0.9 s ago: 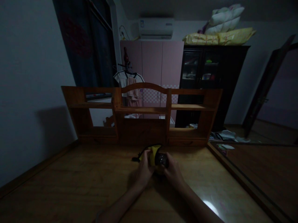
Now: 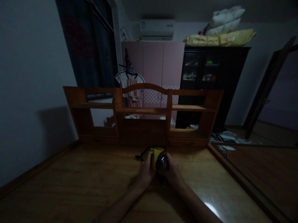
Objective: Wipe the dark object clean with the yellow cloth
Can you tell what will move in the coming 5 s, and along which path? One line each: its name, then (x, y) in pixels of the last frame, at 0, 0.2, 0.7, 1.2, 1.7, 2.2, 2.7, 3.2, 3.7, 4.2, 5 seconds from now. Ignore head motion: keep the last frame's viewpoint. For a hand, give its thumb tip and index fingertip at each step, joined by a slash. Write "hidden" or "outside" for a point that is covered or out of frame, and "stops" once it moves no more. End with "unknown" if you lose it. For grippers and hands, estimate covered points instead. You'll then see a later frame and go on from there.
dark glossy rounded object: (162, 163) (161, 164) (160, 163) (163, 162) (162, 162) (162, 164) (161, 165) (160, 164) (160, 164) (158, 159) (157, 159)
yellow cloth with black trim: (154, 157) (154, 158) (153, 159) (155, 162) (155, 164) (160, 175) (159, 179) (158, 175) (159, 177) (148, 152) (148, 154)
left hand: (156, 165)/(154, 151) (156, 167)/(154, 152) (156, 166)/(155, 154) (155, 164)/(157, 154) (157, 166)/(157, 153) (155, 168)/(161, 155) (153, 169)/(158, 157) (157, 166)/(159, 156) (157, 165)/(158, 156) (150, 164)/(150, 146) (148, 162)/(152, 151)
right hand: (164, 167)/(162, 156) (163, 168)/(162, 154) (162, 167)/(160, 156) (165, 165)/(164, 157) (163, 166)/(164, 156) (162, 167)/(163, 158) (159, 169)/(161, 158) (157, 169)/(159, 156) (158, 167)/(159, 156) (160, 164)/(160, 154) (163, 166)/(161, 153)

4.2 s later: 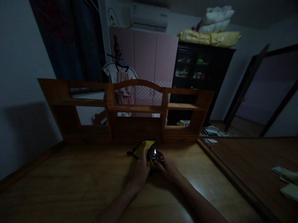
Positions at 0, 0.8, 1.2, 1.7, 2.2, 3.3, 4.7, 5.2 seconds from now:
dark glossy rounded object: (156, 157) (155, 157) (156, 159) (160, 164) (156, 160) (161, 160) (165, 156) (159, 154)
yellow cloth with black trim: (145, 151) (145, 153) (151, 164) (153, 161) (152, 172) (156, 172) (157, 165) (156, 166)
left hand: (147, 163)/(148, 145) (145, 161)/(149, 150) (149, 162)/(152, 150) (150, 164)/(158, 156) (149, 160)/(152, 151) (157, 160)/(155, 160) (162, 157)/(162, 152) (157, 153)/(159, 156)
right hand: (157, 162)/(157, 152) (160, 164)/(159, 152) (157, 164)/(159, 155) (157, 166)/(158, 163) (156, 166)/(156, 152) (162, 161)/(161, 153) (164, 159)/(164, 148) (162, 159)/(164, 144)

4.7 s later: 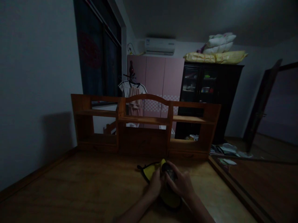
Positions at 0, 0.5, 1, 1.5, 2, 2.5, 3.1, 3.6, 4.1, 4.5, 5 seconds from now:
dark glossy rounded object: (169, 171) (163, 167) (165, 168) (169, 173) (170, 173) (168, 170) (168, 171) (167, 171) (168, 171) (168, 172) (165, 171)
yellow cloth with black trim: (161, 181) (160, 183) (159, 180) (155, 167) stops
left hand: (166, 172)/(167, 166) (161, 167)/(163, 171) (161, 170)/(162, 168) (162, 172)/(162, 161) (161, 172)/(161, 161) (161, 170)/(162, 165) (161, 171)/(164, 164) (161, 172)/(161, 161) (162, 172)/(160, 160) (160, 171)/(161, 162) (162, 172)/(161, 163)

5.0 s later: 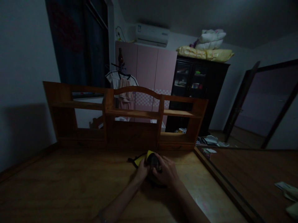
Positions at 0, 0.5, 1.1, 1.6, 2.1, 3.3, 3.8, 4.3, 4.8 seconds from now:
left hand: (152, 164)/(151, 155) (152, 165)/(151, 155) (153, 162)/(152, 156) (149, 158)/(147, 151) (149, 157)/(150, 155) (148, 165)/(151, 152) stops
right hand: (156, 168)/(156, 153) (156, 166)/(156, 153) (155, 167)/(155, 153) (154, 166)/(155, 153) (153, 164)/(155, 151) (160, 162)/(157, 150) stops

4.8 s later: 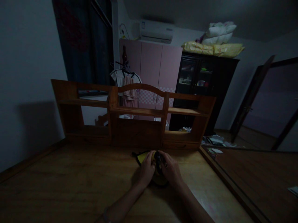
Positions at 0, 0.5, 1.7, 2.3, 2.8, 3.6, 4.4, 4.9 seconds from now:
right hand: (163, 162)/(159, 152) (163, 162)/(159, 149) (164, 163)/(158, 152) (164, 162)/(161, 154) (164, 163)/(158, 152) (163, 162)/(162, 154) (163, 162)/(163, 155) (163, 160)/(164, 156)

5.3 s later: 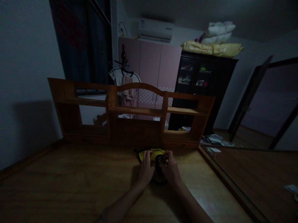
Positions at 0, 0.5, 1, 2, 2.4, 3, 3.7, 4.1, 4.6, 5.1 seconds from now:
right hand: (163, 160)/(164, 155) (163, 161)/(163, 155) (163, 161)/(163, 156) (163, 161)/(163, 155) (163, 161)/(163, 156) (163, 162)/(163, 149) (164, 164)/(162, 147) stops

